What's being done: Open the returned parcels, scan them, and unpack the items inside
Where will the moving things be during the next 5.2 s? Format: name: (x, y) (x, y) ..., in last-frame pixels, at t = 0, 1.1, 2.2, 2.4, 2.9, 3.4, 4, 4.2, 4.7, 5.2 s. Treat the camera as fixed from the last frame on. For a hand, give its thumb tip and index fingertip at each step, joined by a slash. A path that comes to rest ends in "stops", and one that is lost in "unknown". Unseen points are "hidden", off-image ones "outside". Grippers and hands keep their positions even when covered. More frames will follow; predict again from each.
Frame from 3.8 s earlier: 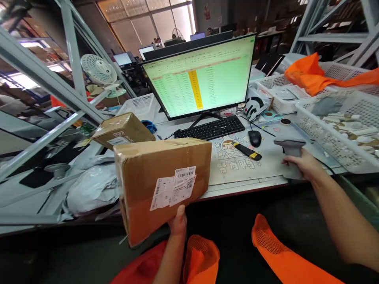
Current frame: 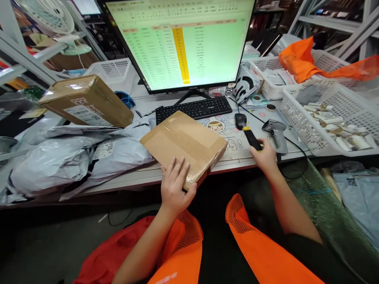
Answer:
flat brown cardboard box: (184, 147) (183, 145) (183, 145) (191, 147) (186, 150) (205, 150) (199, 152) (198, 149) (195, 150) (193, 149)
black and yellow utility knife: (252, 138) (218, 191) (263, 133) (266, 129) (223, 116) (245, 192) (219, 205) (222, 203) (224, 204) (263, 169)
left hand: (193, 180)/(190, 163) (202, 181)/(187, 172) (194, 183)/(183, 175) (166, 183)/(164, 174) (195, 192)/(168, 177) (176, 135)/(171, 124) (205, 193)/(189, 177) (209, 190)/(195, 178) (209, 190)/(195, 178) (207, 188)/(196, 182)
right hand: (250, 148)/(253, 141) (224, 199)/(217, 179) (264, 141)/(265, 129) (263, 134)/(261, 133) (224, 105)/(220, 119) (234, 210)/(221, 193) (226, 213)/(218, 194) (228, 213)/(219, 192) (230, 215)/(223, 191) (261, 176)/(260, 160)

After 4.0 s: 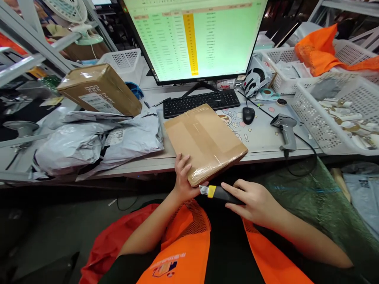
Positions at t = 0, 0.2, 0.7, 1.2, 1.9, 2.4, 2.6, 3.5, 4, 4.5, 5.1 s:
flat brown cardboard box: (205, 142) (204, 139) (201, 140) (199, 139) (204, 137) (217, 141) (220, 146) (221, 144) (223, 143) (225, 142) (234, 142)
black and yellow utility knife: (222, 194) (219, 192) (215, 193) (264, 160) (327, 136) (236, 145) (229, 147) (231, 130) (252, 128) (230, 126) (193, 123)
left hand: (208, 182)/(194, 165) (213, 180)/(200, 166) (213, 179)/(200, 166) (211, 178)/(200, 171) (196, 163)/(194, 147) (199, 162)/(188, 144) (204, 173)/(198, 155) (212, 169)/(210, 153) (212, 169)/(210, 152) (211, 168)/(211, 151) (228, 168)/(222, 152)
right hand: (229, 202)/(221, 184) (230, 201)/(223, 182) (233, 202)/(226, 180) (266, 169)/(266, 153) (319, 139)/(322, 130) (251, 156)/(245, 144) (245, 155)/(240, 145) (244, 133)/(244, 139) (259, 134)/(260, 138) unknown

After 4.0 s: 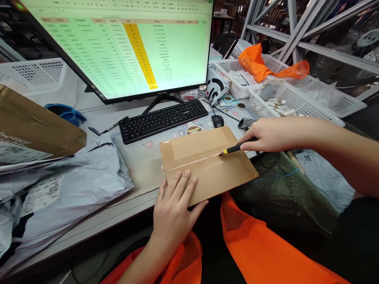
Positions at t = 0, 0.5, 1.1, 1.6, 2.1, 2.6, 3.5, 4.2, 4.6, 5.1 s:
flat brown cardboard box: (207, 163) (208, 161) (218, 159) (217, 157) (216, 156) (174, 154) (160, 156) (172, 160) (161, 178) (160, 180)
black and yellow utility knife: (236, 148) (218, 155) (178, 173) (198, 158) (249, 137) (243, 136) (231, 162) stops
left hand: (203, 196)/(196, 179) (202, 195)/(196, 177) (219, 189)/(209, 173) (218, 189)/(208, 173) (217, 187)/(209, 173) (161, 177)/(163, 163) (187, 187)/(180, 166) (174, 161)/(165, 163) (100, 261)/(109, 247) (130, 190)/(114, 170)

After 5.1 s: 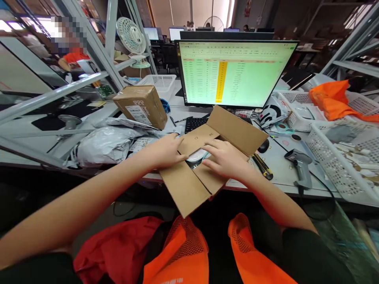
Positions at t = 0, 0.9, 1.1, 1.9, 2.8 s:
flat brown cardboard box: (204, 162) (209, 163) (213, 163) (209, 160) (208, 159)
round tin with clear lid: (220, 161) (220, 161) (220, 161) (219, 151) (239, 145)
round tin with white lid: (196, 156) (196, 156) (196, 156) (196, 156) (196, 141)
left hand: (186, 158)/(181, 144) (170, 125)/(164, 128) (203, 155)/(208, 139) (212, 163)/(217, 155) (204, 166)/(207, 151)
right hand: (208, 163)/(209, 158) (246, 209)/(240, 203) (247, 188)/(243, 186) (240, 171)/(234, 145) (250, 151)/(258, 133)

